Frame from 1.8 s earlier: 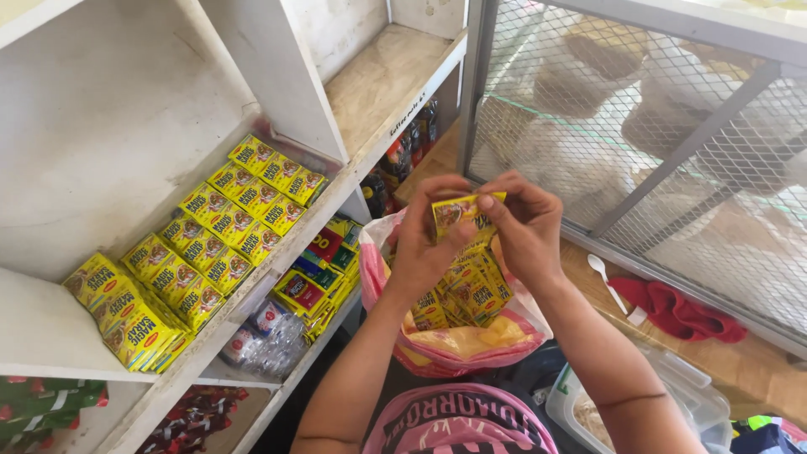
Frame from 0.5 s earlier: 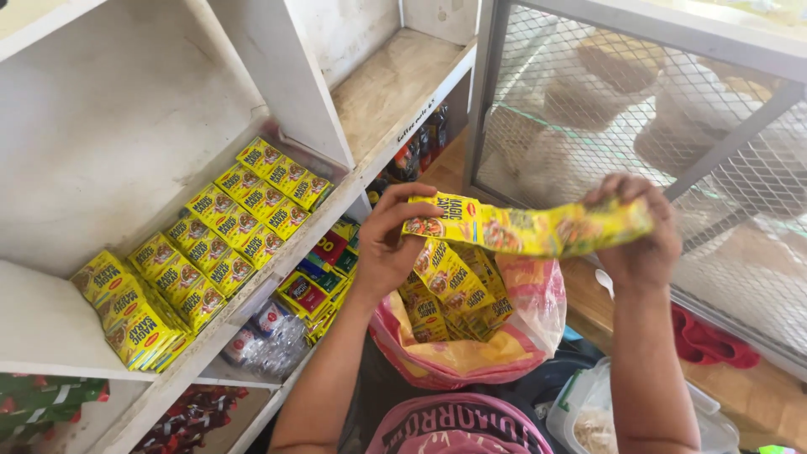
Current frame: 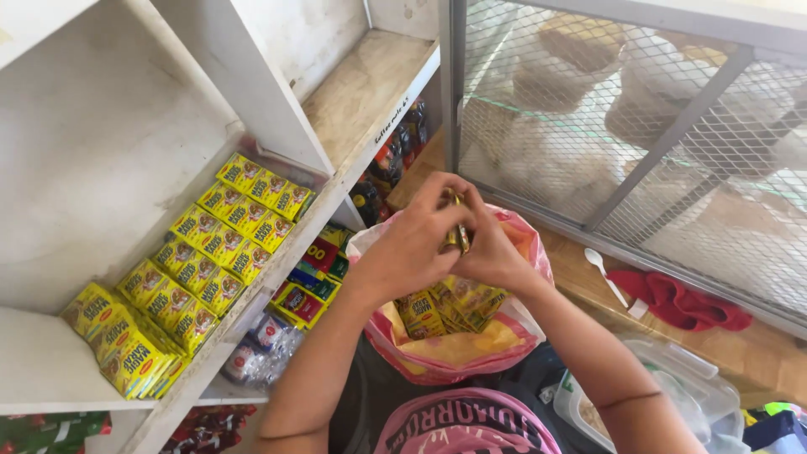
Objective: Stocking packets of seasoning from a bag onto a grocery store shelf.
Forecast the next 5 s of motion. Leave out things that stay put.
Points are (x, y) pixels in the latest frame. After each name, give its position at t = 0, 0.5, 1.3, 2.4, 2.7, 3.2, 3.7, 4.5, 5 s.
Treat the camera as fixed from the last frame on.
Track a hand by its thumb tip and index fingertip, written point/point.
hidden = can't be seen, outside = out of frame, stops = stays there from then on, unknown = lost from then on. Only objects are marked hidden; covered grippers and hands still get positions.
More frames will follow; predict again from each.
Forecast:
bundle of yellow Magic Sarap seasoning strips: (459, 227) (456, 212) (396, 188) (333, 346) (387, 300) (405, 271) (405, 270) (393, 254) (424, 262)
left hand: (456, 246)/(474, 218) (448, 209)/(455, 209) (372, 183)/(370, 150) (271, 358)/(292, 313) (344, 300)/(369, 274) (370, 274)/(372, 243) (381, 271)/(379, 240) (383, 259)/(344, 229) (429, 260)/(408, 229)
right hand: (428, 273)/(447, 182) (432, 240)/(451, 188) (449, 242)/(438, 184) (449, 219)/(439, 208) (458, 198)/(452, 187) (430, 210)/(425, 200) (421, 218)/(413, 208) (403, 248)/(396, 199) (434, 224)/(433, 193)

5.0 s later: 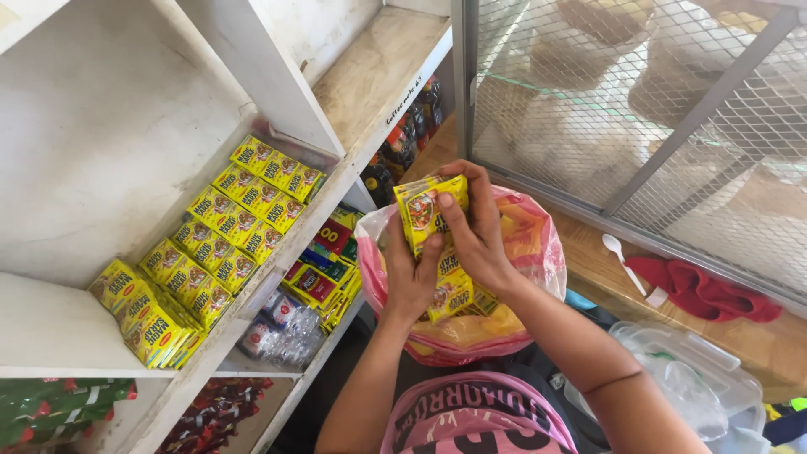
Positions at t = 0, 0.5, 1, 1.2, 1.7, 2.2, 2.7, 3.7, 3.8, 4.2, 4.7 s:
bundle of yellow Magic Sarap seasoning strips: (435, 237) (433, 226) (358, 244) (360, 245) (252, 257) (175, 232) (203, 241) (176, 246) (187, 248) (185, 250) (162, 246)
left hand: (439, 235)/(418, 204) (423, 199)/(417, 181) (325, 262)/(313, 219) (314, 248)/(335, 222) (230, 217)/(262, 205) (157, 203)/(178, 223) (183, 217)/(154, 211) (174, 233)/(143, 224) (179, 234)/(151, 223) (170, 233)/(141, 229) (381, 208)/(392, 194)
right hand: (446, 197)/(444, 165) (445, 181)/(453, 150) (471, 219)/(439, 232) (458, 234)/(428, 231) (308, 270)/(312, 229) (190, 228)/(205, 218) (206, 228)/(222, 232) (175, 205)/(174, 216) (199, 202)/(191, 215) (275, 126)/(264, 124) (457, 175)/(438, 156)

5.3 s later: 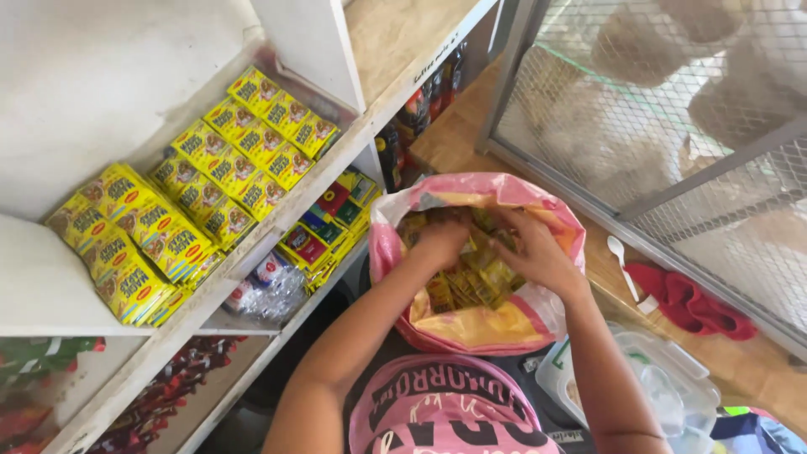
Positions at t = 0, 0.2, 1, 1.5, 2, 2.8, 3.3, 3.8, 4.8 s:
bundle of yellow Magic Sarap seasoning strips: hidden (472, 243) (498, 177) (427, 176) (430, 107) (477, 182) (471, 205) (442, 211) (483, 218)
left hand: (459, 262)/(465, 218) (462, 274)/(465, 204) (441, 211)/(441, 184) (401, 154)/(401, 95) (383, 1)/outside (474, 269)/(493, 264) (467, 296)/(483, 274) (439, 182)/(438, 181) (488, 243)/(485, 252)
right hand: (493, 253)/(492, 218) (491, 276)/(481, 196) (516, 212)/(522, 179) (482, 233)/(478, 142) (459, 187)/(444, 167) (510, 99)/(470, 112) (492, 121)/(473, 120) (449, 166)/(444, 183) (485, 200)/(490, 189)

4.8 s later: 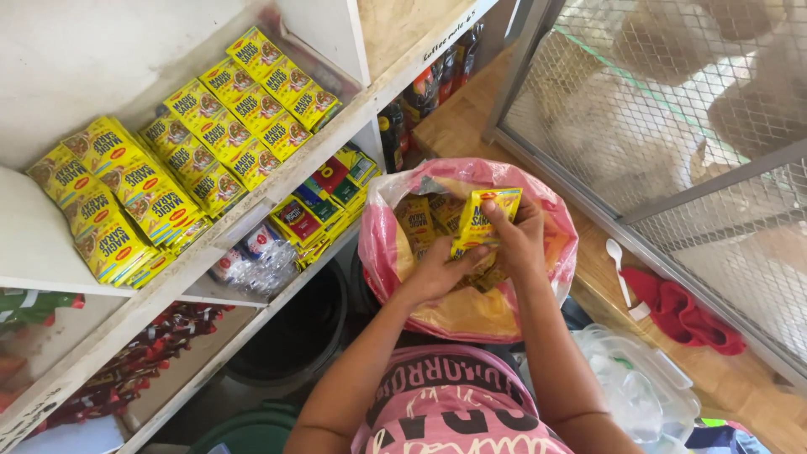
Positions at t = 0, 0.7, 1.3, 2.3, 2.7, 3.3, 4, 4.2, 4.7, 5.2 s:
bundle of yellow Magic Sarap seasoning strips: (484, 222) (475, 213) (464, 207) (440, 183) (446, 193) (449, 197) (447, 200) (436, 210) (430, 210) (436, 193)
left hand: (487, 249)/(483, 258) (476, 230)/(450, 196) (466, 209)/(455, 199) (442, 176)/(417, 155) (452, 192)/(428, 173) (449, 199)/(447, 198) (445, 191)/(438, 188) (433, 179)/(430, 181) (395, 163)/(390, 154) (447, 201)/(385, 143)
right hand: (488, 204)/(494, 193) (470, 219)/(491, 188) (477, 210)/(499, 189) (461, 173)/(481, 157) (453, 191)/(467, 173) (447, 194)/(455, 184) (454, 188)/(455, 189) (442, 201)/(445, 195) (430, 229)/(438, 214) (440, 201)/(444, 199)

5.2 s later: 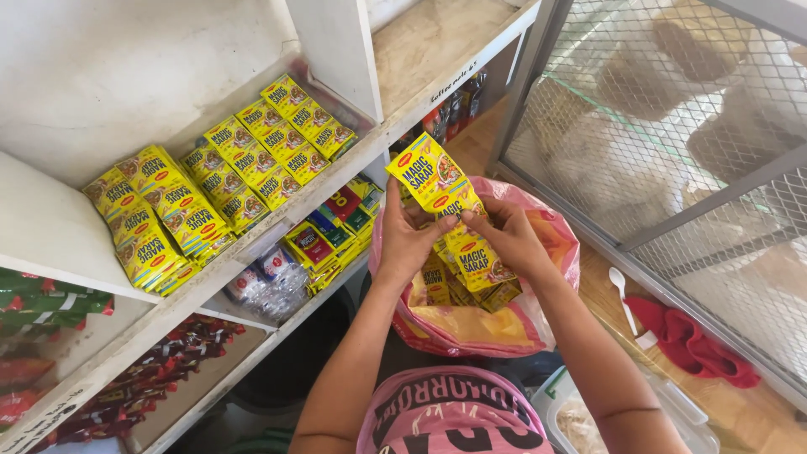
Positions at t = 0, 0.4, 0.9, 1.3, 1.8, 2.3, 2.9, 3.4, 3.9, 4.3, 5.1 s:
bundle of yellow Magic Sarap seasoning strips: (451, 212) (447, 209) (456, 201) (446, 197) (429, 191) (438, 209) (459, 207) (389, 164) (417, 176) (373, 144) (366, 285)
left hand: (461, 219)/(404, 167) (461, 228)/(412, 166) (468, 223)/(433, 161) (465, 228)/(412, 152) (437, 191)/(396, 134) (436, 177)/(436, 156) (449, 178)/(443, 161) (346, 132)/(379, 109) (385, 142)/(393, 106) (306, 110)/(297, 65) (307, 290)/(324, 255)
right hand: (455, 218)/(459, 218) (457, 219)/(460, 213) (458, 216)/(466, 214) (460, 223)/(463, 197) (445, 248)/(456, 248) (493, 183)/(481, 148) (478, 160)/(454, 155) (434, 210)/(435, 191) (436, 200)/(432, 192) (433, 235)/(430, 218) (462, 224)/(456, 203)

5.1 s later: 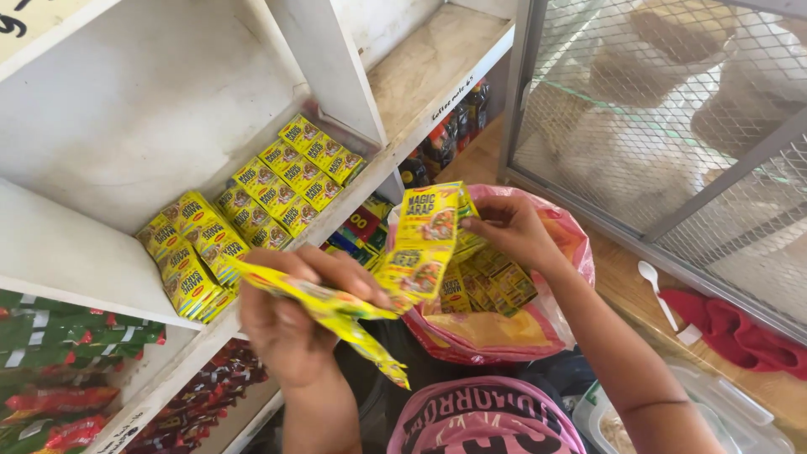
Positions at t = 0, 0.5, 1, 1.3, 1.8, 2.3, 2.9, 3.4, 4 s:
bundle of yellow Magic Sarap seasoning strips: (368, 298) (386, 276) (394, 218) (395, 192) (431, 206) (472, 218) (492, 234) (484, 216) (558, 209)
left hand: (287, 305)/(307, 272) (333, 268)/(336, 230) (365, 205)/(354, 181) (341, 174)/(343, 157) (380, 153)/(379, 150) (465, 168)/(453, 163) (494, 202)/(483, 214) (489, 294)/(483, 191) (496, 291)/(515, 238)
right hand: (468, 229)/(460, 209) (472, 259)/(466, 242) (473, 272)/(469, 230) (479, 260)/(472, 247) (504, 275)/(512, 255) (499, 283)/(503, 266) (509, 265)/(518, 260) (511, 180)/(511, 159) (620, 149)/(625, 139)

